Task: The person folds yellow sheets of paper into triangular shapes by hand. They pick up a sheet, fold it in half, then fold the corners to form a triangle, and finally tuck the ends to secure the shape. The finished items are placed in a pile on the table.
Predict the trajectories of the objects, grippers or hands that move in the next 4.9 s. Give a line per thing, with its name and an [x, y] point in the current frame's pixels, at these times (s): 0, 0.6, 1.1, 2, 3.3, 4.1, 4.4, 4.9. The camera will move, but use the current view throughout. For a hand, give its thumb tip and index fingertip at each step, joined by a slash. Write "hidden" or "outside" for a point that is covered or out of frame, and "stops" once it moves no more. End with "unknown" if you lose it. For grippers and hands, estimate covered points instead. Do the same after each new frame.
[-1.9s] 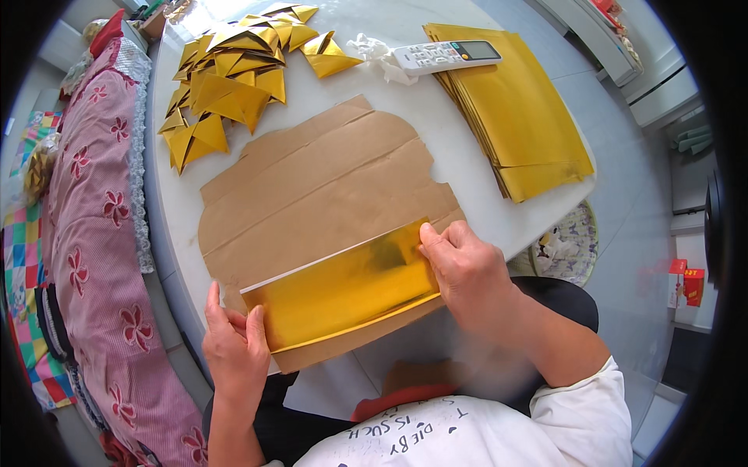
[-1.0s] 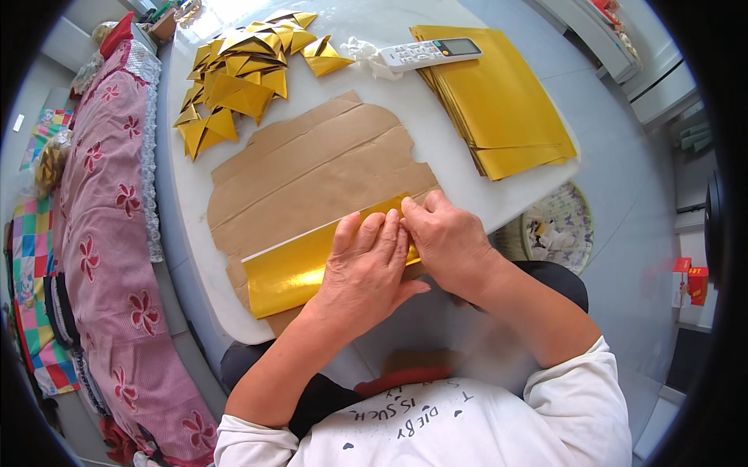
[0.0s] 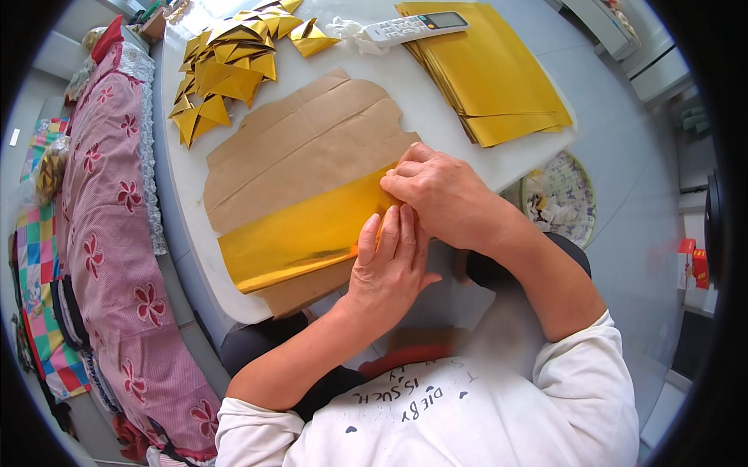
folded gold foil paper sheet: [318, 231] [320, 230] [329, 230] [322, 235] [306, 220] [301, 210] stops
left hand: [428, 274]/[416, 224] [396, 287]/[374, 247] [329, 310]/[291, 288] [367, 262]/[331, 213] [340, 279]/[333, 259] [326, 241]/[317, 248] [326, 237]/[316, 245] [323, 236]/[313, 242]
right hand: [411, 203]/[406, 193] [415, 200]/[396, 182] [414, 194]/[396, 180] [407, 217]/[389, 184] [374, 260]/[356, 239] [379, 245]/[382, 219] [363, 287]/[340, 251] [361, 279]/[336, 256]

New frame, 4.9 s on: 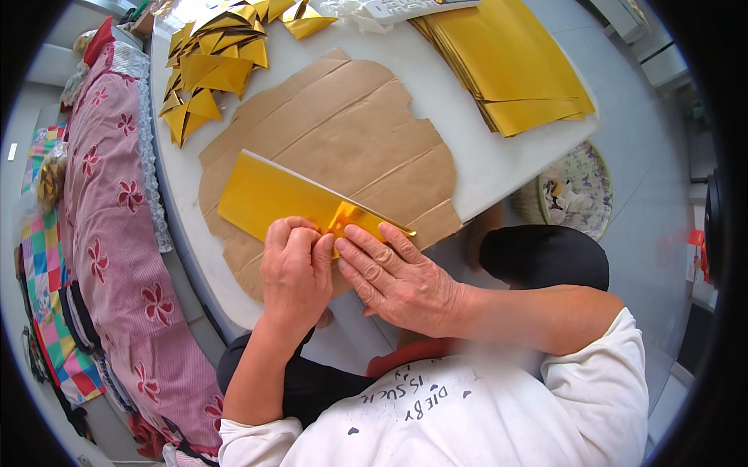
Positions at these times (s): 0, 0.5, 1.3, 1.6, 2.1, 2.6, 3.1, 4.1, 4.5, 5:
left hand: [328, 237]/[317, 243] [326, 234]/[314, 241] [323, 233]/[313, 241] [324, 234]/[313, 241] [327, 233]/[315, 241] [331, 234]/[318, 240] [335, 241]/[339, 200] [338, 232]/[345, 192] [345, 243]/[336, 205] [377, 290]/[332, 240]

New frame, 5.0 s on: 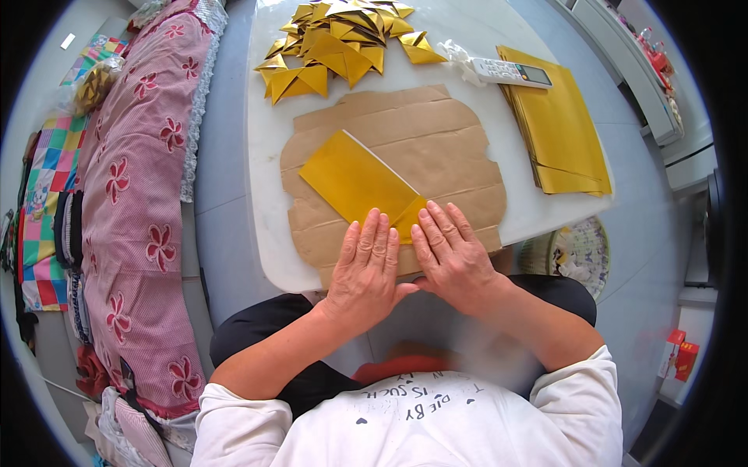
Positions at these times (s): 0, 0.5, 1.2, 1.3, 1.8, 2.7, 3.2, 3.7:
folded gold foil paper sheet: [369, 190] [369, 191] [369, 189] [370, 188] [370, 190] [378, 192] [383, 205] [405, 204]
left hand: [412, 288]/[390, 232] [396, 280]/[357, 229] [406, 293]/[390, 238] [406, 293]/[390, 238] [398, 295]/[390, 238] [389, 285]/[363, 234] [399, 253]/[397, 264] [351, 233]/[350, 236]
right hand: [417, 280]/[419, 228] [419, 281]/[419, 228] [413, 277]/[406, 232] [413, 269]/[405, 231] [447, 271]/[446, 231] [449, 266]/[443, 244] [441, 273]/[442, 266] [421, 264]/[443, 203]

